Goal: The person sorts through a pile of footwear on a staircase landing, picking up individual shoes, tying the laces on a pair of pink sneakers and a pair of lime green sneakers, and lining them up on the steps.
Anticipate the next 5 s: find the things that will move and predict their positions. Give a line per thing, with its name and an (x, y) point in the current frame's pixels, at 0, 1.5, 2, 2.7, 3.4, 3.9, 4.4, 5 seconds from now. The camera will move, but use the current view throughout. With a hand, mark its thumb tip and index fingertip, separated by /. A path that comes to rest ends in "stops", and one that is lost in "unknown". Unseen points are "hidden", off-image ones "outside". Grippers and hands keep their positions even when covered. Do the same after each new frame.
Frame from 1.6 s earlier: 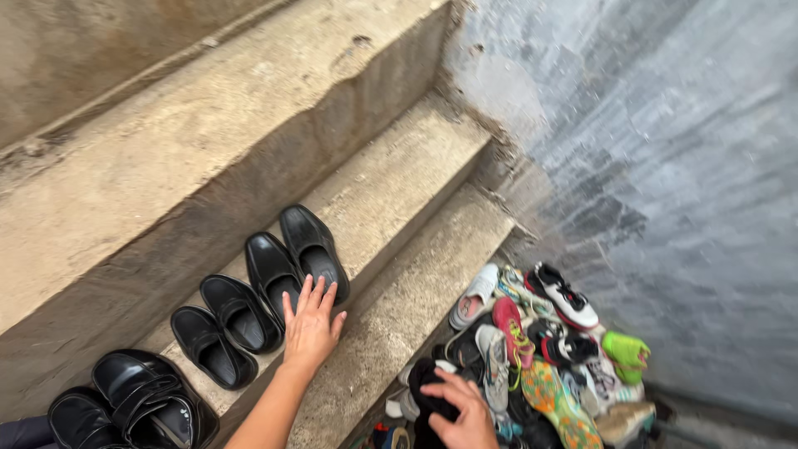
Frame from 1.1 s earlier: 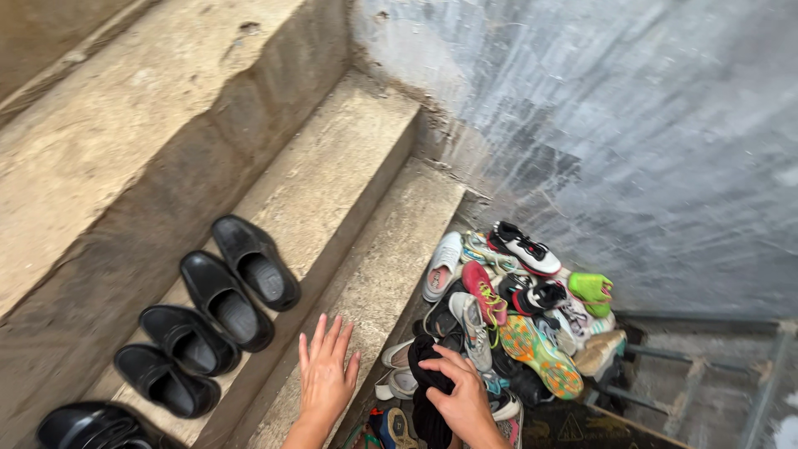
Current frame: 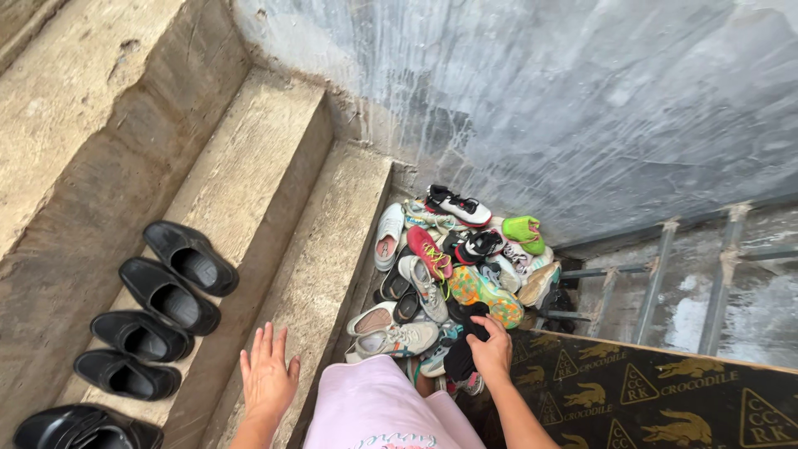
black cloth bundle: (466, 345) (545, 327) (553, 340) (557, 358) (571, 376) (567, 369) (563, 363) (559, 359)
left hand: (297, 361)/(282, 328) (368, 328)/(352, 297) (382, 325)/(367, 296) (415, 313)/(404, 281) (439, 300)/(431, 268) (435, 302)/(427, 270) (428, 306)/(417, 275) (422, 306)/(412, 275)
right hand: (470, 338)/(474, 319) (546, 325)/(550, 309) (556, 337)/(559, 320) (562, 356)/(568, 340) (576, 373)/(583, 359) (571, 366)/(579, 350) (566, 361)/(573, 345) (563, 356)/(568, 339)

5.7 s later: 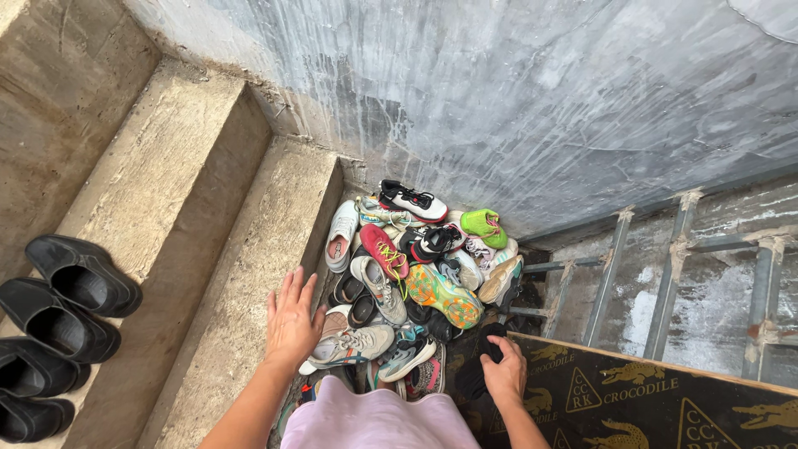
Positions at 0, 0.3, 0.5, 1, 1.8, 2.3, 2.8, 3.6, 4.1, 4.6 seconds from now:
black cloth bundle: (480, 358) (479, 357) (476, 357) (446, 355) (425, 342) (437, 351) (426, 326) (412, 300) (398, 304) (356, 311)
left hand: (324, 308)/(313, 274) (334, 305)/(324, 268) (327, 308)/(316, 273) (292, 326)/(278, 294) (272, 339)/(260, 307) (279, 336)/(269, 306) (264, 343)/(246, 317) (234, 345)/(219, 320) (227, 339)/(212, 314) (197, 401)/(175, 380)
right hand: (484, 357)/(491, 338) (482, 356)/(489, 337) (480, 356)/(486, 337) (450, 351)/(455, 332) (431, 338)/(434, 318) (441, 350)/(445, 327) (430, 319)/(429, 298) (421, 287)/(422, 269) (405, 294)/(407, 273) (358, 305)/(354, 283)

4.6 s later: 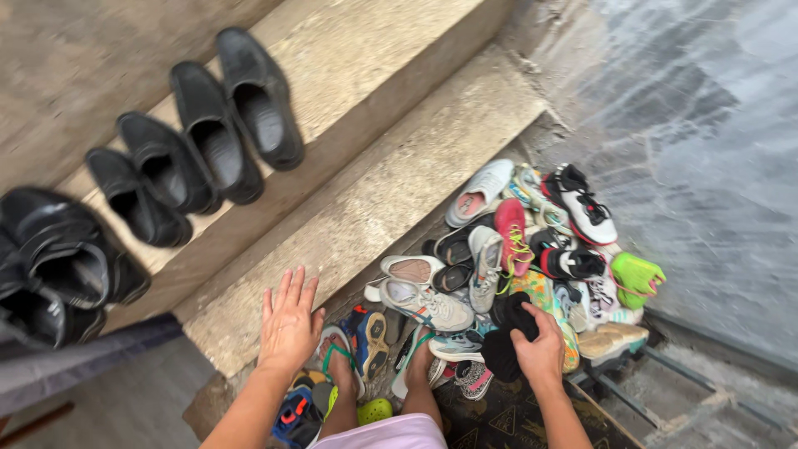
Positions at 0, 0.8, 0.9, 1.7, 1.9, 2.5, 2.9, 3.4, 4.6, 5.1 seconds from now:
black cloth bundle: (509, 335) (521, 349) (524, 357) (567, 338) (573, 327) (562, 293) (543, 290) (524, 299) (536, 305) (540, 309)
pink sneaker with neon yellow laces: (512, 236) (512, 236) (512, 236) (512, 236) (512, 236) (512, 236) (512, 236) (522, 248) (538, 254) (524, 260)
left hand: (322, 313)/(314, 277) (330, 306)/(326, 272) (343, 298)/(342, 264) (464, 284)/(468, 249) (467, 281)/(470, 248) (513, 245)/(519, 216) (486, 256)/(490, 226) (483, 262)/(488, 237) (485, 283)/(486, 256) (508, 292)/(521, 253)
right hand: (516, 332)/(526, 305) (528, 345)/(558, 323) (530, 358)/(563, 334) (571, 339)/(611, 321) (576, 328)/(615, 311) (563, 292)/(591, 275) (545, 292)/(557, 269) (523, 302)/(521, 282) (539, 303)/(543, 281) (552, 317)/(545, 293)

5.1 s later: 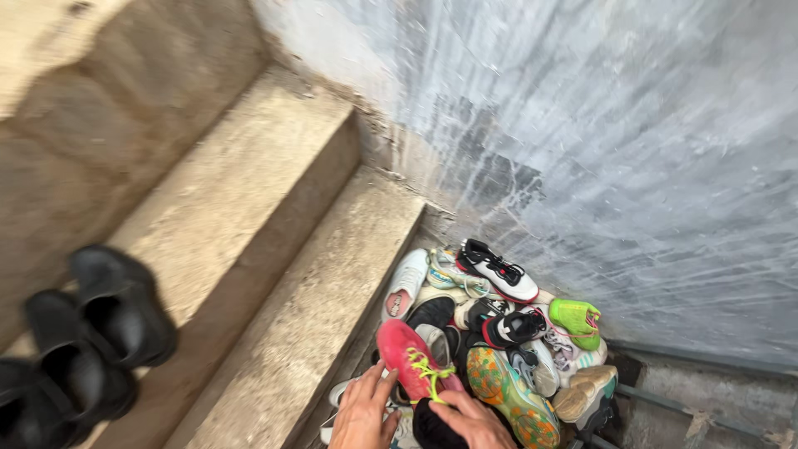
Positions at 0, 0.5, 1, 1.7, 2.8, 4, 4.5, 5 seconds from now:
black cloth bundle: (433, 424) outside outside hidden hidden hidden hidden hidden
pink sneaker with neon yellow laces: (415, 362) (319, 424) outside outside outside outside outside outside
left hand: (395, 420)/(392, 370) (330, 447)/(326, 413) outside outside unknown
right hand: (448, 428)/(432, 403) outside outside unknown

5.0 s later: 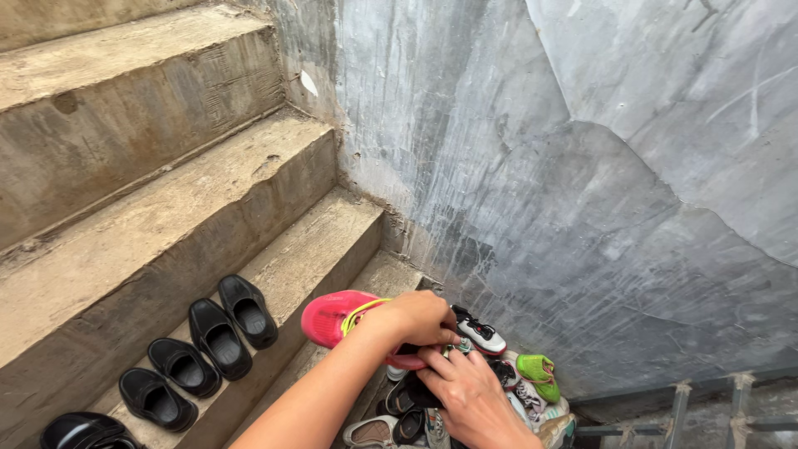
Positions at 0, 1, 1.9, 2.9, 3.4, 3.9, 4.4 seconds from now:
black cloth bundle: (425, 392) (434, 388) (417, 381) (326, 368) (192, 382) (171, 378) (128, 330)
pink sneaker with neon yellow laces: (368, 324) (385, 331) (375, 319) (281, 320) (139, 347) (125, 363) (119, 371)
left hand: (454, 344)/(447, 332) (416, 291)/(394, 286) (406, 294)/(414, 285) (225, 293)/(220, 282) (76, 368)/(68, 362) (122, 375)/(113, 368) (129, 367)/(127, 367)
right hand: (447, 396)/(418, 368) (459, 397)/(435, 369) (434, 396)/(416, 359) (351, 377)/(328, 355) (217, 384)/(192, 369) (203, 379)/(177, 372) (164, 329)/(129, 316)

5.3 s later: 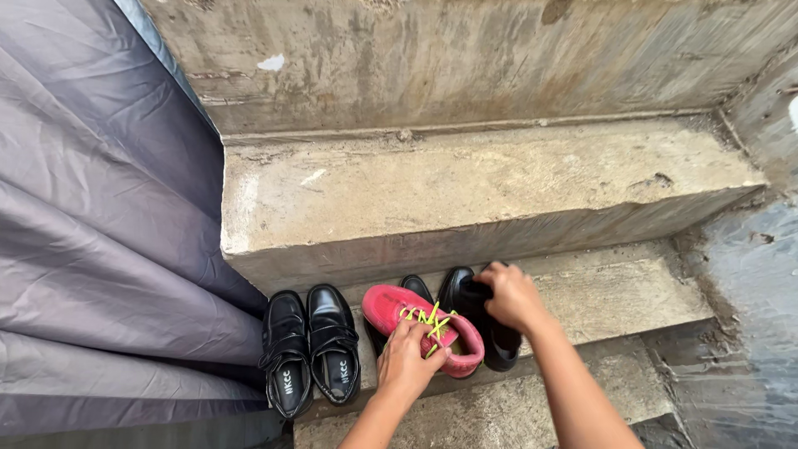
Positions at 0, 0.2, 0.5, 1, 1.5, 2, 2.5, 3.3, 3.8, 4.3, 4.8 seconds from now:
black cloth bundle: (486, 309) (505, 303) (522, 303) (522, 303) (522, 303) (522, 303) (522, 303) (522, 303) (522, 303) (522, 303) hidden
left hand: (447, 352)/(428, 331) (448, 351)/(425, 334) (436, 359)/(427, 354) (418, 315)/(423, 323) (436, 294)/(442, 292) (441, 312)/(438, 304) (448, 315)/(451, 304) (434, 309)/(429, 312) (435, 309)/(443, 318) (413, 312)/(410, 310) (396, 308)/(397, 320)
right hand: (494, 303)/(477, 278) (473, 324)/(462, 288) (476, 319)/(451, 306) (479, 309)/(479, 308) (453, 293)/(449, 295) (451, 292)/(445, 283) (453, 294)/(442, 291) (453, 310)/(456, 308) (449, 315)/(449, 310) (474, 309)/(482, 310) (493, 294)/(492, 299)

